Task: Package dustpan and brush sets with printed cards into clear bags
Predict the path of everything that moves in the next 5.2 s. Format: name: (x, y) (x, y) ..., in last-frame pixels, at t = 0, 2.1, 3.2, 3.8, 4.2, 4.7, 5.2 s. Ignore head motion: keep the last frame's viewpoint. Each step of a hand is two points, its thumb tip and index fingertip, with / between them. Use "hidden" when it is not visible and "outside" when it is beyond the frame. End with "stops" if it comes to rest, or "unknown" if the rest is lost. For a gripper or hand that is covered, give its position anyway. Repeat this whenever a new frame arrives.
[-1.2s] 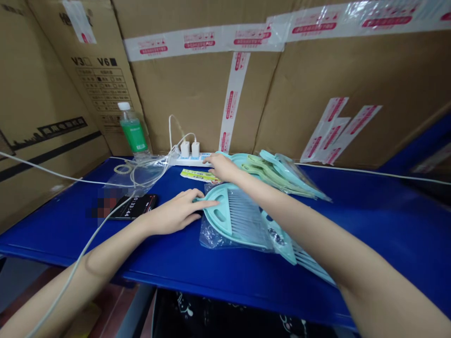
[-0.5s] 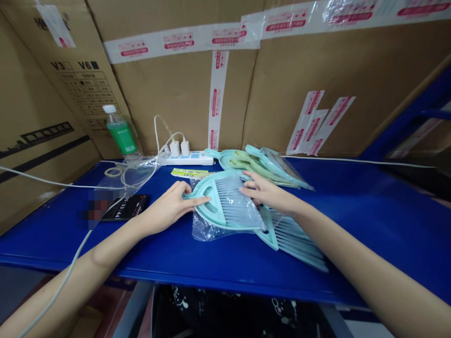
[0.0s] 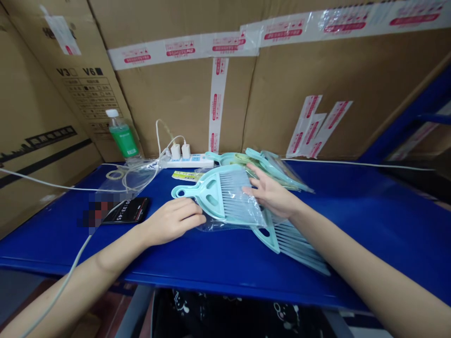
teal hand brush: (224, 195) (232, 207) (235, 212) (240, 221) (235, 216) (234, 207) (245, 203)
teal dustpan: (221, 203) (227, 216) (230, 220) (234, 228) (230, 224) (224, 213) (229, 184)
clear plastic bag: (222, 212) (127, 175) stops
teal hand brush: (275, 167) (275, 167) (275, 167) (278, 164) (285, 165) (289, 165) (289, 165)
teal dustpan: (273, 171) (273, 171) (273, 171) (276, 167) (283, 168) (286, 169) (286, 169)
clear plastic bag: (283, 170) (283, 170) (283, 170) (287, 169) (295, 171) (299, 169) (299, 169)
green dustpan and brush set: (259, 167) (259, 167) (259, 167) (260, 169) (266, 169) (282, 169) (282, 169)
left hand: (200, 217)/(204, 220) (137, 192)/(128, 185) (204, 224)/(203, 212) (205, 222)/(205, 214) (203, 216)/(202, 209) (204, 217)/(203, 207) (201, 200)/(204, 191)
right hand: (236, 187)/(244, 161) (244, 196)/(241, 170) (247, 197)/(238, 178) (262, 180)/(249, 167) (268, 179)/(255, 165) (214, 242)/(227, 237) (225, 221)/(233, 222)

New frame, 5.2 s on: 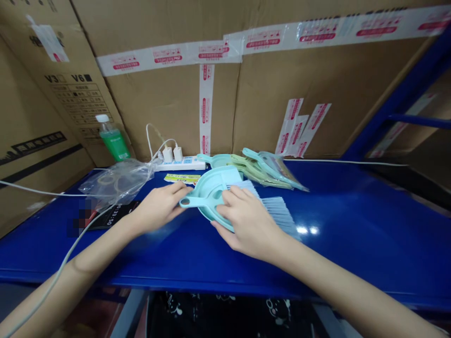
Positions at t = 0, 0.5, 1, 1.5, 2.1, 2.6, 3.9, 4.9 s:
teal hand brush: (227, 203) (251, 199) (261, 213) (265, 214) (265, 226) stops
teal dustpan: (217, 186) (212, 166) (218, 163) (228, 165) (230, 167) (223, 164) stops
teal hand brush: (271, 165) (271, 165) (271, 165) (271, 165) (274, 163) (271, 164) (229, 196) (220, 202)
teal dustpan: (269, 169) (269, 169) (269, 169) (269, 169) (272, 166) (269, 166) (227, 203) (218, 210)
clear plastic bag: (280, 169) (280, 169) (280, 169) (280, 169) (282, 164) (277, 165) (229, 210) (219, 220)
yellow printed card: hidden hidden hidden hidden hidden hidden (241, 196) (233, 202)
left hand: (190, 202)/(194, 193) (189, 157)/(190, 158) (196, 152)/(199, 152) (211, 155)/(213, 156) (214, 155)/(223, 152) (256, 159)/(259, 153) (198, 196)/(201, 187) (186, 201)/(190, 193)
right hand: (213, 221)/(220, 222) (233, 209)/(242, 216) (249, 232)/(259, 232) (251, 231)/(260, 230) (270, 174)/(270, 172) (277, 174)/(271, 171) (250, 202)/(256, 206) (242, 194)/(249, 200)

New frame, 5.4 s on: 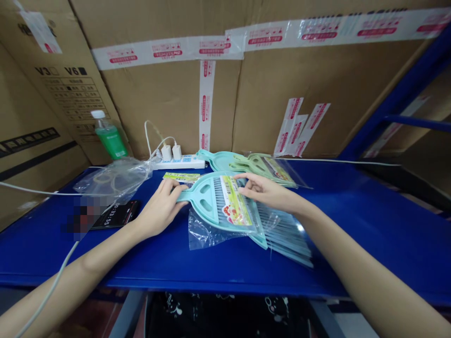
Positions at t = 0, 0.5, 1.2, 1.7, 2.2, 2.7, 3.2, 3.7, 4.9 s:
teal hand brush: (272, 236) (272, 236) (272, 236) (272, 236) (272, 236) (270, 233) (286, 232) stops
teal hand brush: (272, 227) (272, 227) (272, 227) (272, 227) (272, 227) (268, 226) (283, 225) stops
teal hand brush: (221, 201) (219, 204) (214, 213) (211, 219) (209, 221) (181, 206) (190, 211) (201, 204) (212, 192)
teal dustpan: (218, 209) (217, 212) (212, 223) (208, 228) (207, 230) (178, 214) (187, 219) (198, 213) (210, 200)
clear plastic bag: (218, 222) (217, 226) (213, 235) (208, 239) (207, 239) (177, 222) (194, 229) (202, 231) (189, 219)
yellow printed card: (235, 201) (233, 204) (247, 183) (189, 174) (189, 178) stops
left hand: (185, 200)/(188, 191) (186, 201)/(189, 193) (186, 215)/(185, 211) (185, 222)/(185, 217) (184, 224)/(188, 192) (154, 204)/(169, 190) (166, 208)/(176, 197) (175, 204)/(180, 195) (180, 213)/(196, 210)
right hand: (237, 190)/(229, 182) (234, 190)/(223, 175) (245, 177)/(236, 158) (191, 173)/(186, 170) (223, 178)/(214, 180) (229, 228)/(223, 206) (247, 215)/(244, 209) (223, 195)/(216, 192) (229, 188)/(219, 179)

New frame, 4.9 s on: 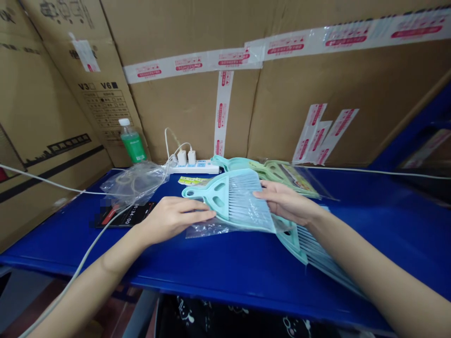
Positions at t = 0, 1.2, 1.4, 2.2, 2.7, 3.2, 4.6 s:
teal hand brush: (232, 198) (237, 210) (234, 213) (233, 215) (230, 209) (234, 209) (310, 233)
teal dustpan: (229, 206) (234, 220) (234, 224) (233, 224) (227, 220) (231, 218) (242, 167)
clear plastic bag: (215, 223) (143, 180) (141, 182) (138, 185) stops
left hand: (199, 217)/(215, 215) (145, 200)/(150, 209) (144, 198)/(153, 201) (206, 226)/(202, 214) (208, 224)/(204, 222) (211, 225)/(208, 220) (216, 156)/(217, 157)
right hand: (248, 195)/(236, 185) (252, 204)/(236, 191) (250, 210)/(234, 193) (247, 207)/(236, 186) (224, 236)/(223, 229) (223, 239)/(232, 241) (279, 184)/(270, 172)

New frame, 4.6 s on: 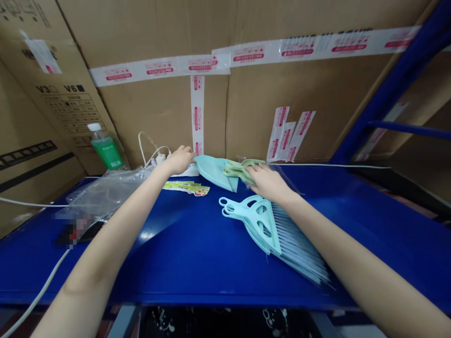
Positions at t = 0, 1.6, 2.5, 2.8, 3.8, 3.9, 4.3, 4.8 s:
green dustpan and brush set: (255, 171) (265, 176) (235, 184) (215, 204) (205, 224) (204, 225) (190, 227) (175, 237)
clear plastic bag: (271, 175) (272, 179) (235, 193) (214, 215) (205, 238) (205, 239) (199, 238) (184, 249)
yellow printed card: hidden (276, 176) (248, 184) (231, 204) (227, 224) (227, 222) (226, 200) (186, 187)
left hand: (193, 161)/(195, 161) (245, 176)/(244, 168) (205, 184)/(209, 180) (183, 205)/(190, 199) (174, 219)/(181, 215) (174, 219)/(180, 216) (162, 216)/(167, 218) (147, 227)/(154, 224)
right hand: (252, 184)/(244, 173) (275, 177)/(271, 174) (250, 178)/(251, 176) (233, 192)/(229, 187) (223, 214)/(220, 183) (227, 211)/(221, 181) (237, 189)/(221, 180) (196, 178)/(184, 175)

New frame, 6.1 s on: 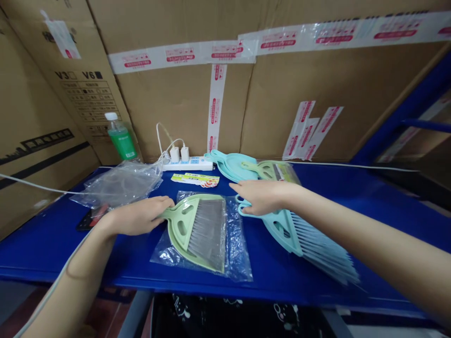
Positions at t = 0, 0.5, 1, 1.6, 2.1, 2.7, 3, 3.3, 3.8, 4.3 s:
teal hand brush: (294, 237) (305, 235) (321, 227) (326, 229) stops
teal hand brush: (293, 232) (305, 230) (319, 221) (325, 223) stops
teal hand brush: (292, 228) (304, 224) (318, 216) (323, 218) stops
green dustpan and brush set: (196, 228) (193, 230) (205, 228) (207, 227) (218, 217) (227, 202) (227, 203) (228, 201) (224, 213) (220, 220)
clear plastic bag: (207, 239) (202, 241) (213, 238) (215, 236) (222, 230) (208, 209) (203, 211) (137, 159) (129, 177) hidden
left hand: (168, 216)/(170, 222) (166, 213)/(166, 222) (175, 218)/(183, 216) (175, 220)/(198, 197) (188, 216)/(206, 191) (182, 203)/(189, 209) (183, 206)/(201, 205) (147, 182)/(161, 179) (156, 185)/(144, 190) unknown
right hand: (241, 210)/(227, 196) (260, 212)/(241, 199) (274, 211)/(254, 204) (235, 215)/(228, 201) (233, 211)/(225, 198) (241, 197)/(235, 187) (241, 198)/(232, 187) (243, 197)/(236, 186) (238, 206)/(232, 195) (237, 214)/(229, 194)

